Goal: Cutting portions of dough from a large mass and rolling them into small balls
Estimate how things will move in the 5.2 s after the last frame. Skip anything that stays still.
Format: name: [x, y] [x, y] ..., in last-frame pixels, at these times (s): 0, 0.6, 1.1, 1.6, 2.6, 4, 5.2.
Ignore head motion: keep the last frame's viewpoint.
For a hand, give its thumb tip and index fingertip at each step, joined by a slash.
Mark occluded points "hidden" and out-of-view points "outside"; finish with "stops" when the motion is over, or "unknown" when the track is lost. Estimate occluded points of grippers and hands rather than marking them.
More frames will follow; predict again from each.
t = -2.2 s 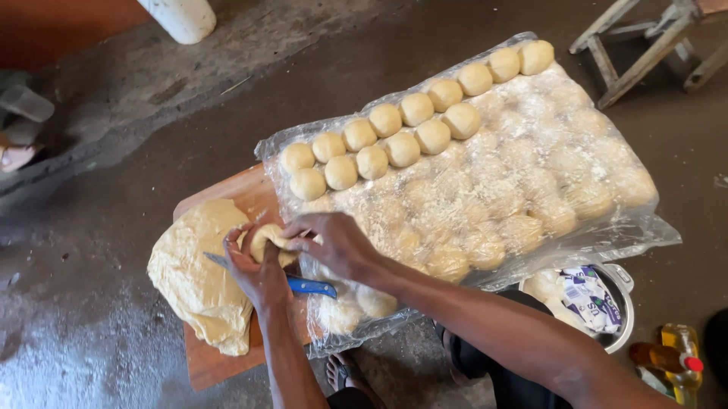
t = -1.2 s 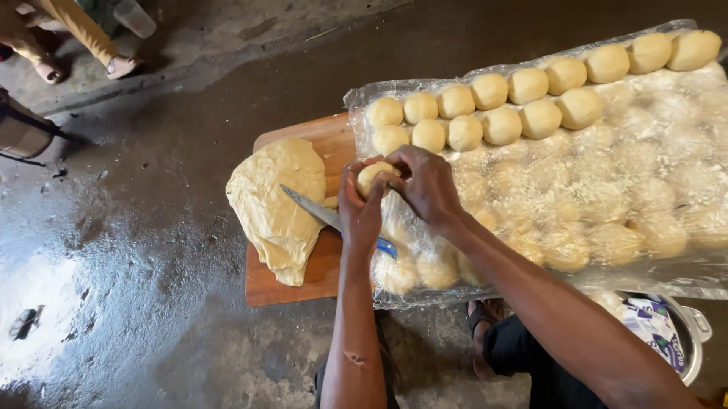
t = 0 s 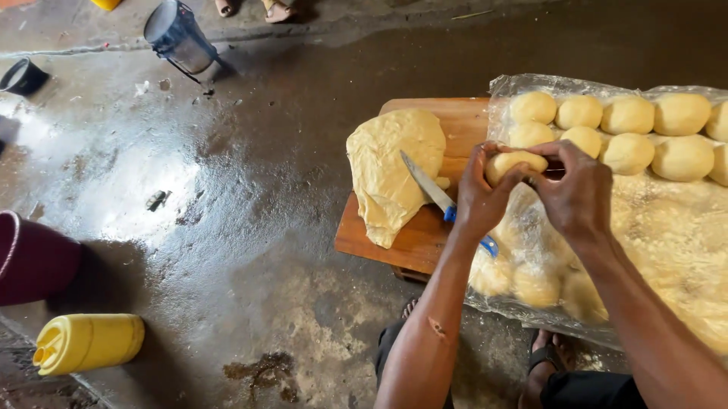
dough ball: [514, 166] [503, 163] [512, 164] [526, 168] [530, 166] [529, 174] outside
left hand: [526, 166]/[512, 155] [514, 164]/[498, 146] [523, 164]/[505, 143] [527, 170]/[512, 153] [525, 167]/[522, 146] [492, 151]/[512, 146] [510, 156]/[518, 147]
right hand: [515, 167]/[536, 154] [523, 182]/[527, 160] [529, 180]/[532, 159] [527, 179]/[541, 160] [533, 177]/[538, 161] [507, 188]/[529, 149] outside

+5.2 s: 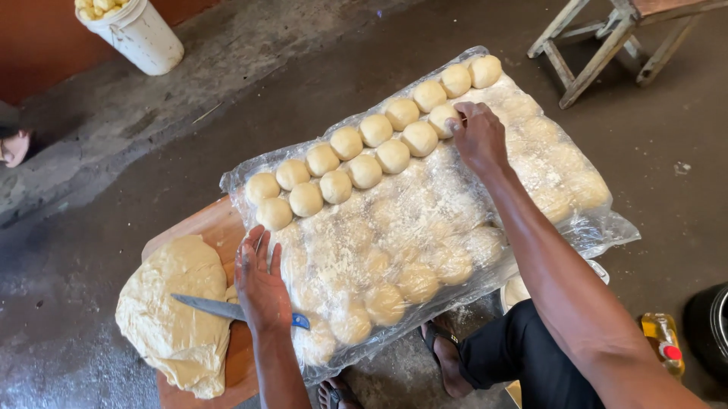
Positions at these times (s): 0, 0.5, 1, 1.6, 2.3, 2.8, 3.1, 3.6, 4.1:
dough ball: hidden hidden hidden [181, 371] [186, 399] outside outside [239, 282] [137, 364]
knife with blue handle: [237, 311] [237, 311] [230, 305] [157, 349] [188, 388] outside [211, 335] [217, 309] [223, 295]
left hand: [244, 248]/[252, 232] [224, 275]/[225, 267] [156, 357]/[139, 365] [188, 368]/[167, 361] [204, 385]/[183, 387] outside outside [241, 309]/[219, 280] [131, 372]/[105, 359]
right hand: [452, 122]/[459, 108] [297, 216]/[300, 210] [248, 337]/[248, 313] [176, 358]/[153, 340] [207, 392]/[188, 369] outside [227, 355]/[203, 331] [254, 289]/[241, 264] [228, 337]/[222, 322]

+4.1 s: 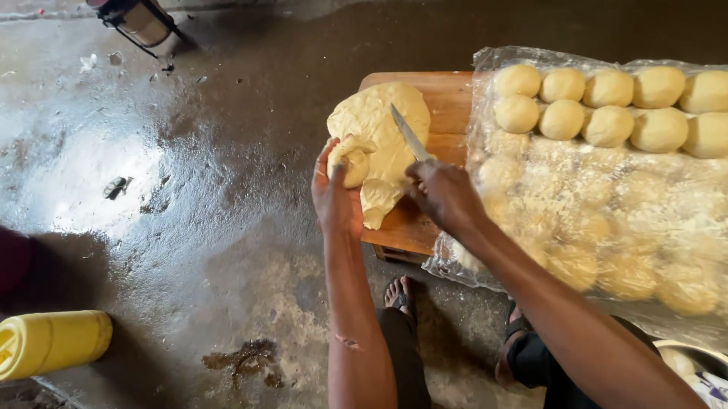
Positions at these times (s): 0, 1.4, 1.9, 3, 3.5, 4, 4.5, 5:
dough ball: [350, 160] [476, 161] [470, 149] [459, 148] [481, 145] [475, 138] stops
left hand: [347, 162]/[334, 140] [482, 169]/[479, 129] [471, 144]/[458, 111] [474, 150]/[462, 125] [492, 149]/[468, 130] [476, 137]/[466, 117] [466, 131]/[460, 114] [473, 139]/[469, 113]
right hand: [409, 192]/[408, 178] [468, 171]/[479, 146] [475, 162]/[482, 130] [474, 157]/[475, 131] [482, 148]/[494, 127] [478, 147]/[489, 128] stops

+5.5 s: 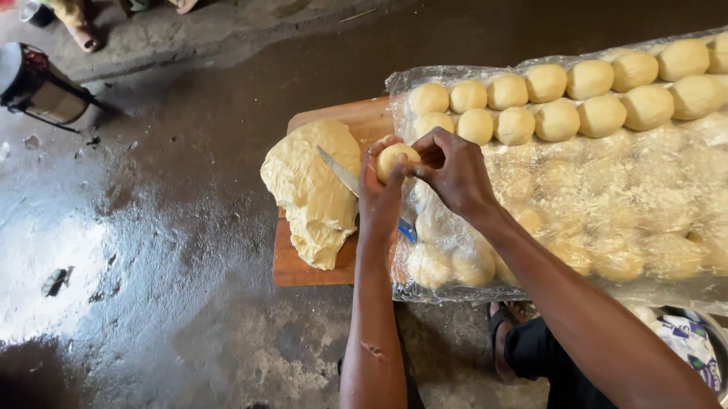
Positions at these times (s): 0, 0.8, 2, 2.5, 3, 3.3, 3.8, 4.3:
dough ball: [397, 161] [392, 158] [309, 168] [363, 164] [385, 162] [390, 164] [374, 169] [407, 165]
left hand: [398, 160]/[389, 136] [399, 165]/[383, 143] [308, 162]/[294, 151] [365, 163]/[359, 143] [389, 167]/[377, 143] [391, 161]/[383, 141] [347, 156]/[366, 144] [388, 154]/[396, 149]
right hand: [406, 168]/[413, 150] [408, 165]/[413, 154] [355, 202]/[353, 190] [371, 177]/[375, 153] [395, 166]/[404, 148] [403, 179]/[407, 155] [393, 183]/[398, 157] [404, 182]/[421, 141]

